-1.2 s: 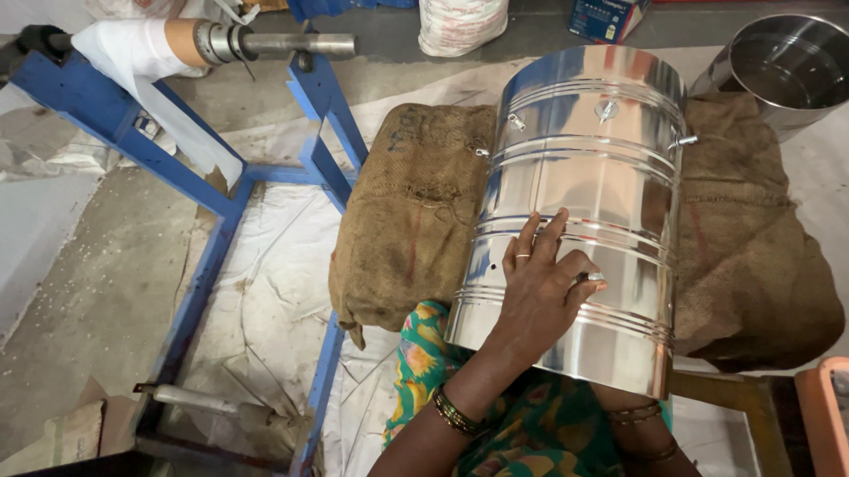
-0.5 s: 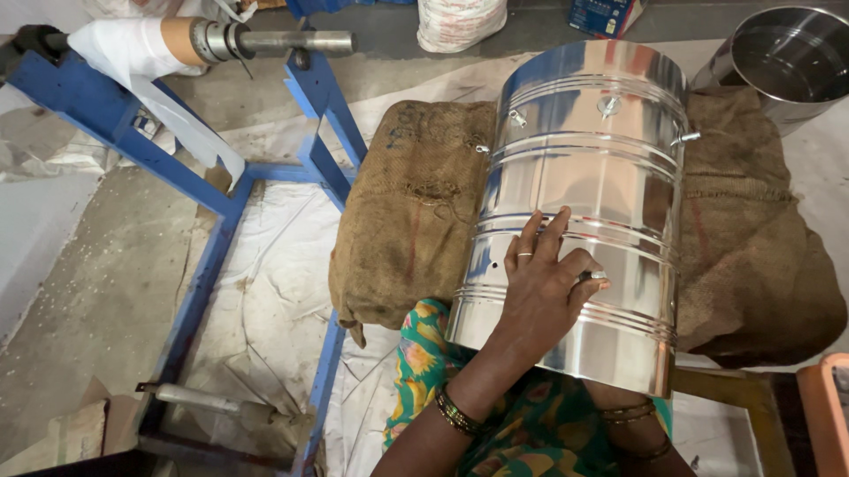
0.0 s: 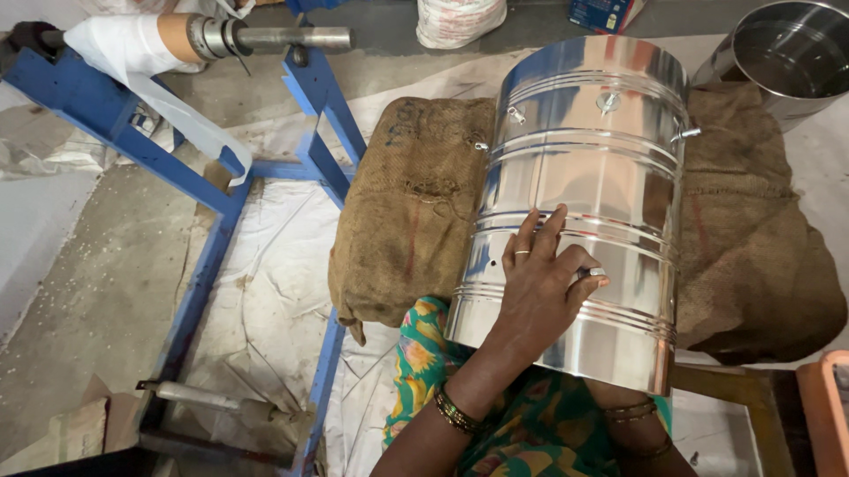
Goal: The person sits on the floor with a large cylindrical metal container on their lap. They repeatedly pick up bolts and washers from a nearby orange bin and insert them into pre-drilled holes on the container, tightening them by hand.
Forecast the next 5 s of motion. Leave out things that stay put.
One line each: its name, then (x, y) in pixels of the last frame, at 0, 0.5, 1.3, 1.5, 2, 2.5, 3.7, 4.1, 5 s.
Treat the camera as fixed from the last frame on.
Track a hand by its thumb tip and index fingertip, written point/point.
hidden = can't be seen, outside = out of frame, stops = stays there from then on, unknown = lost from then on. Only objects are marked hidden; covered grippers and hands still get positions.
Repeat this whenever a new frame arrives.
large ribbed steel container: (573, 213) (574, 214) (571, 212) (572, 212) (571, 217) (555, 199) (527, 205) (490, 207) (575, 239)
small metal bolt: (593, 272) (594, 272) (591, 272) (592, 272) (588, 271) (525, 247) (664, 292) stops
left hand: (602, 281)/(590, 268) (604, 281)/(591, 267) (601, 281)/(589, 264) (602, 281)/(592, 268) (595, 280)/(589, 267) (530, 252)/(523, 239) (417, 303)/(415, 302) (396, 319)/(401, 315) (469, 272)/(469, 263)
right hand: (616, 308)/(600, 294) (612, 304)/(597, 292) (616, 313)/(603, 300) (613, 312)/(600, 299) (606, 309)/(593, 298) (576, 375)/(560, 381) (642, 336)/(663, 310) (566, 320)/(552, 293) (642, 376)/(665, 344)

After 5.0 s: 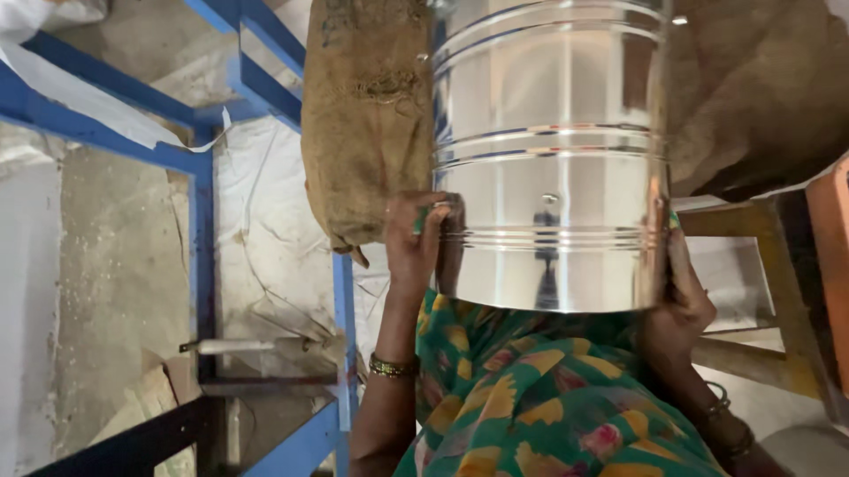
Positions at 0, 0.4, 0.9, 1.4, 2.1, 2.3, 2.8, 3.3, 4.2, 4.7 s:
large ribbed steel container: (550, 133) (527, 123) (550, 92) (586, 84) (592, 73) (595, 70) (592, 73) (597, 71) (591, 69) (555, 88)
left hand: (439, 209)/(436, 200) (442, 222)/(439, 212) (560, 232)/(546, 179) (558, 217)/(534, 152) (560, 236)/(527, 171) (564, 232)/(538, 177) (565, 231)/(542, 181) (566, 230)/(544, 180) (560, 229)/(541, 179) (542, 214)/(539, 182)
right hand: (659, 267)/(681, 228) (649, 251)/(675, 217) (639, 242)/(654, 215) (680, 298)/(690, 241) outside outside outside outside outside outside

